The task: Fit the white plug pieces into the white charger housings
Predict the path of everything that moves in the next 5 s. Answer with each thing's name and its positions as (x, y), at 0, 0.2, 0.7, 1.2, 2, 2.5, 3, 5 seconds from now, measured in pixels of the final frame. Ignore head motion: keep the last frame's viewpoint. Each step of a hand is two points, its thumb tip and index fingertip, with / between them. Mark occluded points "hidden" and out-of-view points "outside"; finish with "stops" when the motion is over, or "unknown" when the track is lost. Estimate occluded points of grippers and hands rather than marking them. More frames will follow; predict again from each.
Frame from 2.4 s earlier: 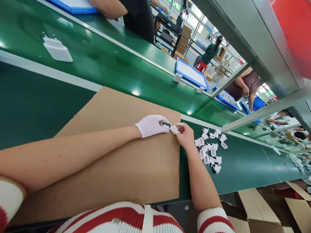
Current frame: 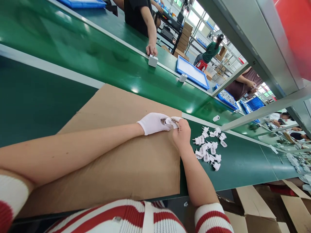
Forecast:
white charger housing: (168, 124) (165, 121) (170, 120) (153, 86) (153, 83) (153, 83) (153, 83) hidden
white two-pin plug piece: (171, 122) (169, 120) (176, 120) (159, 83) (153, 76) (153, 76) (153, 76) hidden
white charger housing: (216, 118) (216, 118) (216, 118) (216, 118) (216, 118) (196, 110) (172, 126) hidden
white two-pin plug piece: hidden hidden hidden (196, 129) (188, 125) (181, 123) (180, 123) hidden
left hand: (171, 128)/(170, 125) (171, 128)/(173, 122) (170, 123)/(166, 123) (152, 90)/(142, 79) (192, 113)/(202, 114) (186, 111)/(184, 110) (168, 129)/(167, 125) unknown
right hand: (176, 127)/(170, 123) (176, 129)/(170, 126) (179, 123)/(183, 114) (199, 132)/(197, 129) (159, 138)/(158, 134) (178, 122)/(178, 122) (178, 123)/(179, 119) outside

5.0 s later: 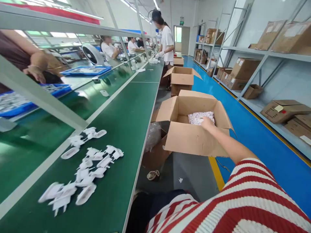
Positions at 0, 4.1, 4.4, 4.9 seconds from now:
clear plastic bag of white plug pieces: (200, 118) (116, 105) (118, 104) (133, 101)
right hand: (201, 124)/(198, 120) (89, 113)/(84, 108) (101, 106)/(97, 103) (114, 99)/(113, 98)

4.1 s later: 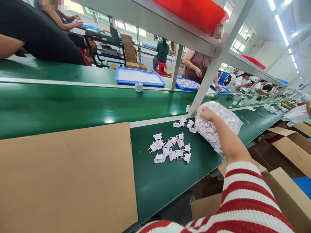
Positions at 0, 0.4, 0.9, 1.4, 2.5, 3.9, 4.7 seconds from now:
clear plastic bag of white plug pieces: (219, 126) (219, 126) (229, 132) hidden (224, 132) (226, 130) (223, 130)
right hand: (202, 116)/(205, 113) (209, 117)/(211, 115) (219, 119)/(220, 118) unknown

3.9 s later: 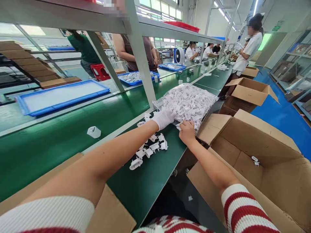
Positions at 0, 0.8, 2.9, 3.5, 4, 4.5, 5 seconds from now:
white charger housing: (94, 132) hidden hidden outside outside hidden hidden
left hand: (170, 119)/(171, 122) (139, 92)/(139, 91) unknown
right hand: (182, 130)/(178, 131) (184, 129)/(180, 130) (142, 128)/(135, 120) (23, 200)/(49, 178) (33, 212)/(20, 215) (62, 198)/(53, 208) (45, 222)/(48, 190)

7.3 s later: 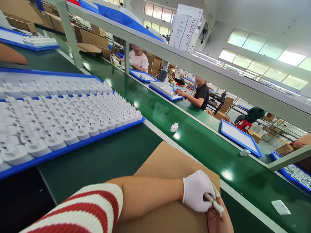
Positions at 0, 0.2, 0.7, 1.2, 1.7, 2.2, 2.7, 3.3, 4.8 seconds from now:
white charger housing: (281, 207) (281, 207) (281, 207) (281, 207) (281, 207) (281, 207) (281, 207) (283, 214) outside
white two-pin plug piece: hidden hidden hidden hidden hidden hidden (243, 215) (211, 207) (215, 200)
left hand: (212, 205)/(208, 202) (216, 207)/(213, 205) (209, 199)/(204, 200) (210, 201)/(207, 202) (207, 195)/(206, 198) (205, 186)/(206, 176) (212, 190)/(207, 173) (235, 175)/(228, 165) (209, 204)/(205, 195)
right hand: (214, 199)/(210, 186) (214, 198)/(211, 185) (214, 198)/(211, 184) (214, 198)/(211, 188) (210, 200)/(208, 182) (251, 229)/(250, 214) (243, 221)/(239, 208) (204, 208)/(207, 200) (220, 204)/(214, 193)

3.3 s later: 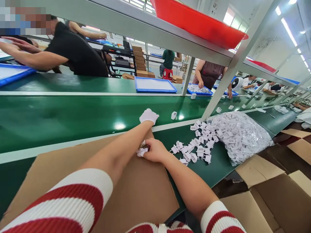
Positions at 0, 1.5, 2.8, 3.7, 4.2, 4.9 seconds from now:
white charger housing: (155, 117) (83, 165) (43, 191) (39, 151) outside outside
white two-pin plug piece: (142, 151) (132, 148) (131, 149) (109, 128) (78, 120) (78, 120)
white charger housing: (173, 115) (173, 115) (173, 115) (173, 115) (156, 129) (130, 151)
white two-pin plug piece: hidden hidden hidden hidden (166, 138) (154, 148)
left hand: (159, 116)/(153, 113) (138, 152)/(137, 149) (117, 142)/(119, 132) (115, 131)/(113, 137) (116, 126)/(112, 113) (137, 155)/(135, 152)
right hand: (139, 157)/(139, 151) (142, 145)/(135, 143) (143, 147)/(133, 145) (164, 149)/(160, 138) (166, 140)/(160, 136) (155, 149)/(150, 145)

